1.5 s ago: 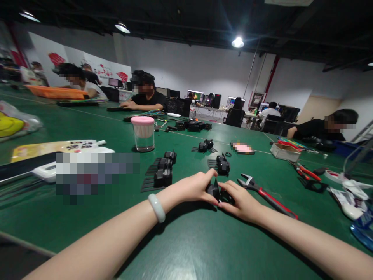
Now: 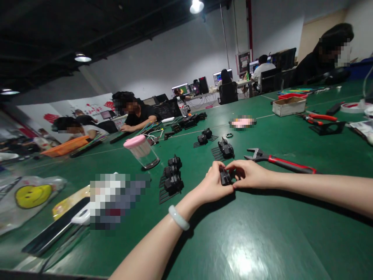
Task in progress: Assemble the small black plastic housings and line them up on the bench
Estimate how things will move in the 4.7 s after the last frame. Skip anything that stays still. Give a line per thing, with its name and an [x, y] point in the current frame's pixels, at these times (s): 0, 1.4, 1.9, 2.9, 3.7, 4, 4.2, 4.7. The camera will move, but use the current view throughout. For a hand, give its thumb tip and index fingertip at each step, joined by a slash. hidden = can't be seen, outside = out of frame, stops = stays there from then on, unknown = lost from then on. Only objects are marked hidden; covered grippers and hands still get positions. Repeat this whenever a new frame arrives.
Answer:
right hand: [235, 187]/[226, 173] [232, 173]/[231, 170] [233, 172]/[229, 172] [237, 186]/[233, 173] [228, 188]/[228, 178] [230, 190]/[226, 179] [231, 189]/[225, 178] [229, 187]/[226, 180]

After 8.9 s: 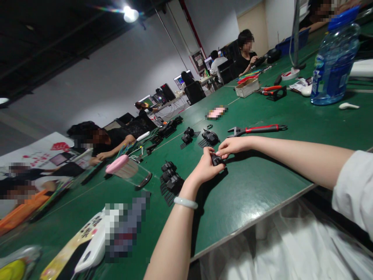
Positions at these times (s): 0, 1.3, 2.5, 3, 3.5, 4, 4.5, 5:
right hand: [218, 156]/[221, 159] [223, 162]/[217, 154] [221, 160]/[219, 157] [219, 157]/[221, 159] [217, 155]/[219, 158] [224, 162]/[218, 154] stops

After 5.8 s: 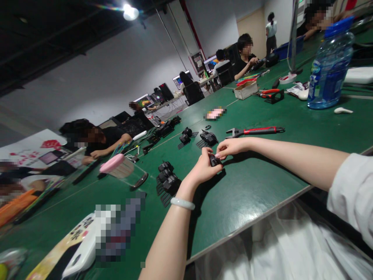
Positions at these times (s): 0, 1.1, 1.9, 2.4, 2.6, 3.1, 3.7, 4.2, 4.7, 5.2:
right hand: [218, 159]/[219, 160] [219, 160]/[216, 156] [220, 166]/[213, 157] [215, 161]/[215, 159] [214, 159]/[217, 160] [213, 158]/[214, 157] [219, 164]/[214, 156] [215, 160]/[216, 159] [216, 160]/[214, 158] [221, 166]/[213, 154]

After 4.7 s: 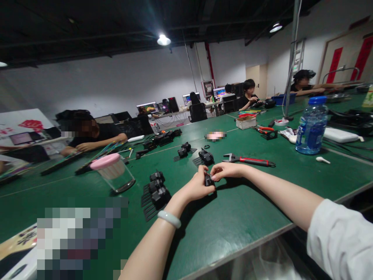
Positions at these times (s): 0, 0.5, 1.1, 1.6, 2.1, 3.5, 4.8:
right hand: [214, 180]/[212, 178] [218, 187]/[212, 174] [215, 184]/[211, 176] [214, 182]/[212, 178] [215, 187]/[211, 177] [213, 182]/[212, 178] [212, 177]/[214, 180]

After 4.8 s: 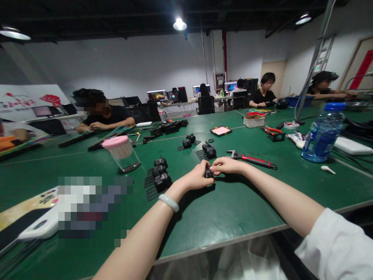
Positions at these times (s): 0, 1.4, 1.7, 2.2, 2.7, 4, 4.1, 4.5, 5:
right hand: [212, 170]/[213, 173] [214, 177]/[210, 170] [213, 175]/[210, 171] stops

